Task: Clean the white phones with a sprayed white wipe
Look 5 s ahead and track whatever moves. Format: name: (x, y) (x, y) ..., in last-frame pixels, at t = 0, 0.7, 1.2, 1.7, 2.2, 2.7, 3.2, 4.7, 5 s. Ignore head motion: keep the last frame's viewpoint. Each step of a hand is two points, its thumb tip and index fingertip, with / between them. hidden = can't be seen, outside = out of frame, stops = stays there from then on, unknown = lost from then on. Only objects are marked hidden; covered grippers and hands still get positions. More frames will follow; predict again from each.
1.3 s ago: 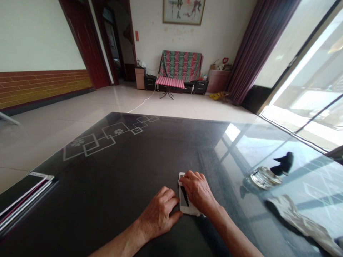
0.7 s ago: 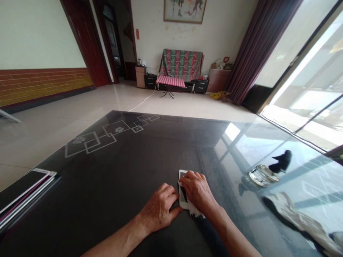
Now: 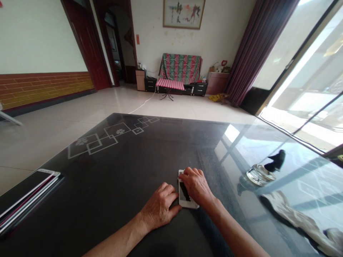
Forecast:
white wipe with zigzag edges: (194, 191) (195, 203) (196, 214) (198, 224) (201, 227) (201, 227) (202, 225) (204, 200) (203, 203)
left hand: (181, 205)/(181, 201) (181, 205)/(181, 202) (179, 205)/(177, 201) (179, 204)/(177, 200) (175, 203)/(179, 195) (174, 201)/(181, 196) (175, 201)/(182, 197) (174, 201)/(182, 197) (180, 205)/(182, 194)
right hand: (183, 177)/(180, 180) (183, 182)/(179, 185) (184, 191)/(180, 194) (184, 199)/(181, 203) (185, 201)/(182, 206) (185, 202)/(181, 207) (189, 207)/(183, 211) (199, 180)/(189, 178) (198, 182)/(189, 180)

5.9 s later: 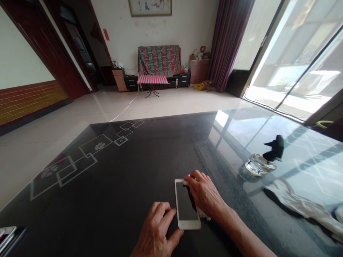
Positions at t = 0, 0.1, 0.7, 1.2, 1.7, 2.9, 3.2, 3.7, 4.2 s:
white wipe with zigzag edges: (201, 209) (202, 209) (208, 231) (190, 203) (191, 200) (195, 217) (193, 229) (186, 207) (192, 222)
right hand: (191, 183)/(185, 183) (191, 183)/(184, 184) (186, 204)/(183, 213) (180, 190)/(175, 193) (188, 190)/(179, 188) (193, 201)/(180, 197) (189, 207)/(184, 210) (184, 187)/(180, 189) (192, 202)/(181, 200)

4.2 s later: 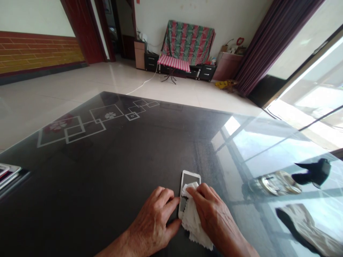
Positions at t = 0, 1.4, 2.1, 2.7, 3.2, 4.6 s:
white smartphone: (190, 196) (189, 196) (184, 200) (185, 202) (185, 203) (179, 190)
white wipe with zigzag edges: (193, 218) (198, 214) (192, 220) (191, 205) (192, 232) (196, 219)
left hand: (176, 218)/(183, 205) (178, 222)/(180, 176) (173, 229)/(181, 169) (172, 231)/(180, 171) (174, 229)/(180, 170) (157, 192)/(167, 176)
right hand: (197, 198)/(185, 192) (205, 197)/(191, 187) (201, 203)/(187, 192) (203, 190)/(196, 191) (204, 212)/(197, 214) (206, 198)/(199, 197)

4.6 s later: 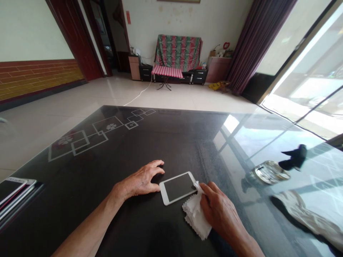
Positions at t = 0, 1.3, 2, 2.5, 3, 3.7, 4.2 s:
white wipe with zigzag edges: (197, 213) (194, 196) (196, 203) (198, 205) (196, 200) (199, 200) (185, 202)
left hand: (158, 191)/(167, 176) (164, 202)/(168, 181) (164, 201)/(169, 181) (164, 201)/(169, 182) (164, 200)/(169, 182) (165, 201)/(169, 181) (165, 203)/(168, 182)
right hand: (204, 192)/(198, 193) (198, 180)/(190, 176) (201, 187)/(189, 181) (200, 185)/(189, 181) (199, 182)/(189, 181) (200, 183)/(191, 181) (187, 185)/(180, 184)

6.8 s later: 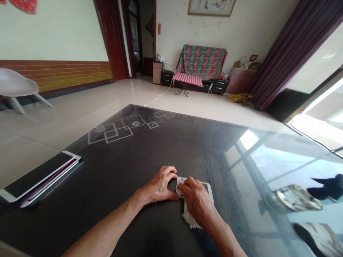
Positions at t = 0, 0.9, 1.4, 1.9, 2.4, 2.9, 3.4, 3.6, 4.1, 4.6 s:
white wipe with zigzag edges: (189, 209) (189, 210) (192, 211) (194, 210) (214, 208) (208, 206) (191, 201) (192, 201) (209, 205) (215, 216)
left hand: (177, 201)/(180, 181) (173, 195)/(182, 182) (170, 192)/(182, 182) (175, 198)/(184, 179) (173, 196)/(181, 181) (174, 200)/(181, 183) (173, 198)/(181, 183) (173, 198)/(180, 183) (173, 199)/(180, 184) (174, 201)/(181, 182)
right hand: (184, 189)/(177, 190) (184, 190)/(176, 192) (186, 196)/(178, 200) (188, 198)/(180, 201) (214, 195)/(203, 193) (206, 197)/(197, 196) (190, 195)/(182, 193) (193, 193)/(187, 197) (207, 187)/(199, 188) (211, 190)/(208, 198)

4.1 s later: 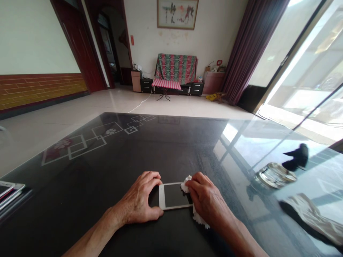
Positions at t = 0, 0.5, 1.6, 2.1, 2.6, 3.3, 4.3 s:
white wipe with zigzag edges: (196, 206) (204, 217) (195, 206) (199, 226) (195, 210) (190, 213) (176, 217)
left hand: (156, 210)/(163, 189) (158, 212)/(164, 187) (164, 212)/(163, 190) (165, 214)/(163, 190) (164, 214)/(163, 191) (166, 217)/(163, 190) (162, 217)/(162, 190)
right hand: (191, 185)/(184, 189) (197, 188)/(195, 197) (192, 181)/(189, 187) (197, 194)/(196, 205) (193, 184)/(191, 190) (186, 186)/(183, 193) (178, 188)/(174, 195)

